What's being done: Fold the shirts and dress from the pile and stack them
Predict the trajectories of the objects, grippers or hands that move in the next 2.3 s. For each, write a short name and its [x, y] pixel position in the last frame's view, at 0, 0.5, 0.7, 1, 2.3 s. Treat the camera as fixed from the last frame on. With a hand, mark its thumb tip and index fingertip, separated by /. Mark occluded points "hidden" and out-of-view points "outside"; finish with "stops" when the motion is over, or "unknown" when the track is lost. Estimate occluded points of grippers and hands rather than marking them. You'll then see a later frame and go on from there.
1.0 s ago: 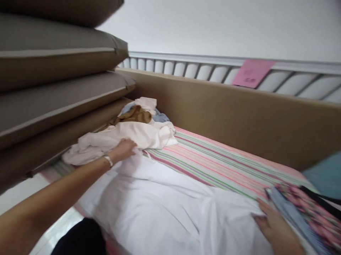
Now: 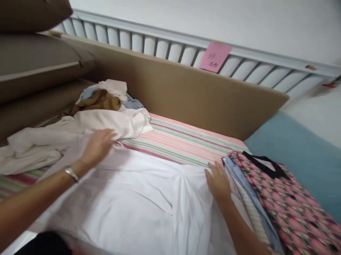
white collared shirt: [144, 202] [152, 193] [145, 189] [149, 194] [151, 212]
left hand: [117, 142]/[118, 137] [129, 161]/[130, 150] [122, 159]/[126, 148] [99, 145]/[102, 135] outside

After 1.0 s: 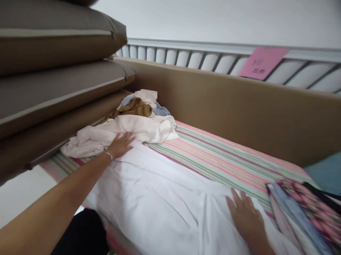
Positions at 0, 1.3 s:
white collared shirt: [170, 202] [174, 220]
left hand: [131, 145]/[134, 137] outside
right hand: [228, 202]/[231, 192] outside

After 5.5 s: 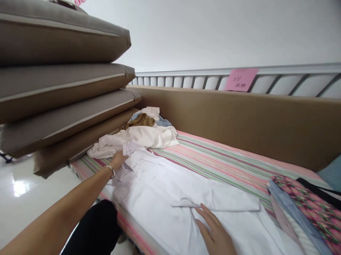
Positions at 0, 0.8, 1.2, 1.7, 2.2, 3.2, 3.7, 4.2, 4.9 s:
white collared shirt: [184, 202] [217, 222] [212, 224] [208, 233] [201, 235] [179, 210] [177, 197] [178, 201] [180, 206]
left hand: [129, 157]/[128, 155] [201, 232]/[207, 223] [162, 179]/[163, 168] [163, 245]/[170, 226] [147, 234]/[156, 229] [169, 197]/[166, 201] [168, 188]/[171, 183] [168, 186]/[171, 180] [167, 175]/[167, 174]
right hand: [199, 219]/[195, 209] [203, 220]/[197, 207] [197, 220]/[192, 209] [191, 222]/[186, 213] [191, 239]/[189, 231] [186, 181]/[192, 182] [183, 166]/[187, 170] unknown

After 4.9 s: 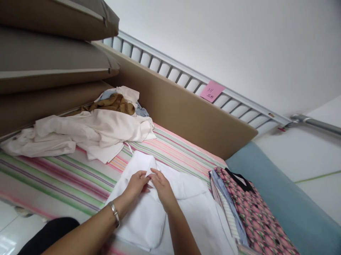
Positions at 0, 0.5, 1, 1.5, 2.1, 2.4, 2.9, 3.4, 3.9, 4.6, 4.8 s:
white collared shirt: [168, 209] [166, 208] [161, 204] [162, 203] [167, 206] [165, 211] [166, 211] [161, 208] [161, 205] [165, 209] [162, 211]
left hand: [153, 177]/[150, 174] [150, 169]/[149, 173] [146, 175]/[147, 167] [143, 183]/[140, 168] [151, 196]/[154, 182] outside/[150, 235] [143, 216]/[142, 220] [152, 223]/[150, 226] [140, 196]/[144, 183] [130, 176]/[130, 174] [123, 179]/[124, 178]
right hand: [153, 176]/[151, 169] [158, 175]/[157, 163] [163, 170]/[159, 168] [168, 171]/[163, 165] [174, 206]/[172, 204] [156, 238]/[157, 243] [150, 237]/[151, 243] [166, 222]/[163, 223] [144, 214]/[149, 197] [144, 214]/[148, 198] [142, 221]/[145, 203]

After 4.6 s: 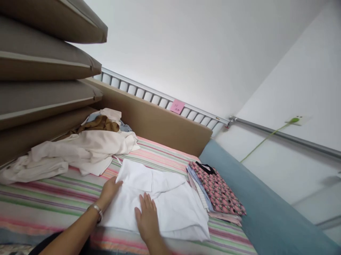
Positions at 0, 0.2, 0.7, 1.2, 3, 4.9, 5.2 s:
white collared shirt: [153, 200] [151, 201] [146, 206] [146, 203] [146, 201] [143, 206] [148, 207]
left hand: [122, 181]/[122, 181] [117, 185]/[117, 185] [111, 185]/[110, 178] [132, 208]/[133, 190] [132, 206]/[133, 190] [147, 206]/[145, 190] [148, 215]/[146, 194]
right hand: [137, 208]/[139, 196] [136, 213]/[137, 200] [143, 177]/[141, 174] [142, 169]/[142, 172] unknown

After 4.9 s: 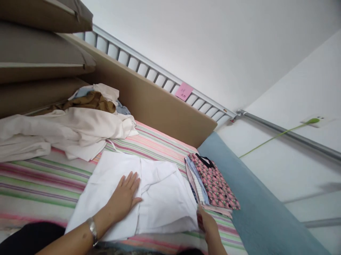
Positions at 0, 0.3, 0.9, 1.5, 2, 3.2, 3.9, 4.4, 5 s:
white collared shirt: [137, 196] [142, 196] [120, 197] [116, 197] [120, 195] [157, 204] [155, 204] [154, 202] [153, 199]
left hand: [142, 198]/[141, 180] [143, 206]/[142, 184] [115, 167]/[114, 172] [100, 171]/[98, 175] [93, 175]/[90, 171] [120, 183]/[117, 178] [132, 175]/[127, 178] [134, 178]/[128, 181] [138, 172]/[131, 175]

